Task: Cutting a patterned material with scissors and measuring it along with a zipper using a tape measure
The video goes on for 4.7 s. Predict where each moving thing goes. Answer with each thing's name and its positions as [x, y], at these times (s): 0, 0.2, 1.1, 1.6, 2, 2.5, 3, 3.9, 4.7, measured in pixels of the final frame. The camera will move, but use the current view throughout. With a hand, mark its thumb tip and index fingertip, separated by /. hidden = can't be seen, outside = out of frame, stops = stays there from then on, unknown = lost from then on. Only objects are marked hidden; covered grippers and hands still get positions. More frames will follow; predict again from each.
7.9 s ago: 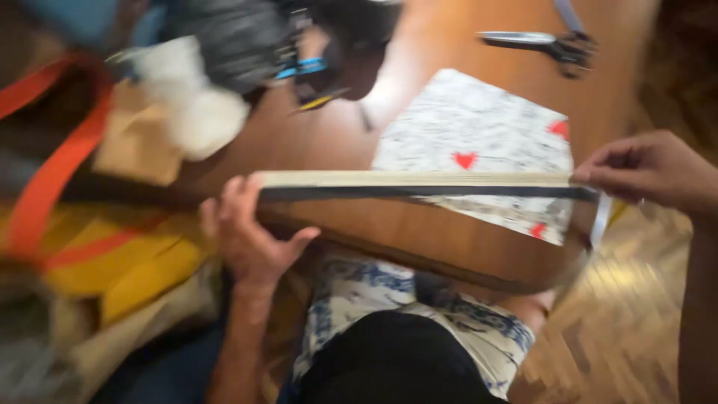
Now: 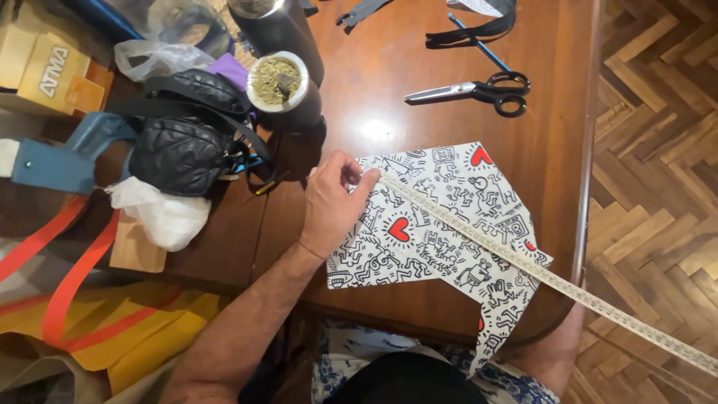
white tape measure: [536, 270] [531, 270] [509, 263] [509, 261] [509, 260] [511, 260] [513, 260] [513, 257] [514, 253]

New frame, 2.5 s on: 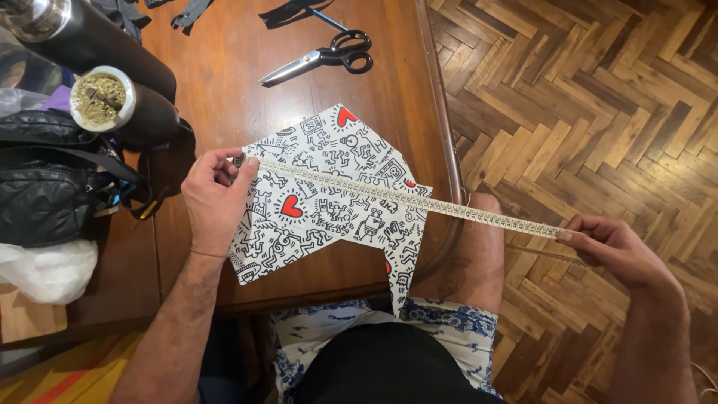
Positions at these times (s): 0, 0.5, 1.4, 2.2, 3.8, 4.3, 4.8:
white tape measure: [408, 199] [410, 198] [412, 196] [427, 195] [424, 192] [408, 191] [424, 194]
left hand: [251, 159]/[242, 155] [252, 159]/[243, 155] [251, 160]/[243, 155] [253, 159]/[237, 164] [251, 160]/[238, 170] stops
right hand: [563, 240]/[563, 252] [565, 235]/[565, 250] [565, 231]/[572, 247] [582, 220]/[581, 230] [575, 225]/[594, 241] unknown

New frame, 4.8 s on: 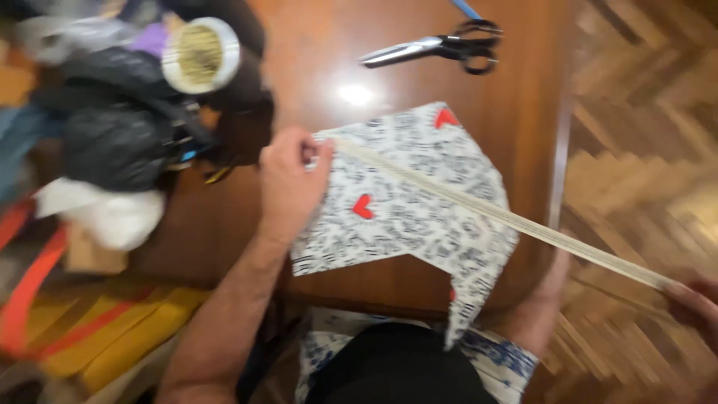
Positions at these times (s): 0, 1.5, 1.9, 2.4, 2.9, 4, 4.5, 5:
white tape measure: [500, 214] [480, 209] [482, 210] [482, 211] [486, 212] [501, 218] [491, 225] [491, 244]
left hand: [327, 142]/[314, 154] [329, 137]/[310, 150] [329, 138]/[310, 151] [327, 137]/[308, 151] [326, 137]/[310, 148] [324, 141]/[308, 152] [323, 144]/[313, 148] [334, 160]/[321, 148]
right hand: [667, 286]/[671, 308] [658, 296]/[662, 310] [658, 292]/[663, 311] [655, 295]/[660, 311] [659, 294]/[661, 312] [689, 301]/[680, 310] [668, 308]/[662, 317] [662, 337]/[651, 345]

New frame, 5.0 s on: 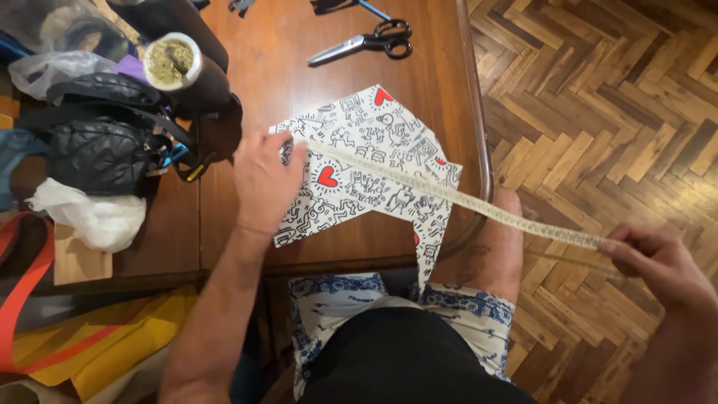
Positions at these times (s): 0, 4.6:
white tape measure: [451, 195] [390, 174]
left hand: [305, 142]/[293, 137] [346, 160]/[367, 127]
right hand: [610, 252]/[604, 262] [402, 177]/[401, 182]

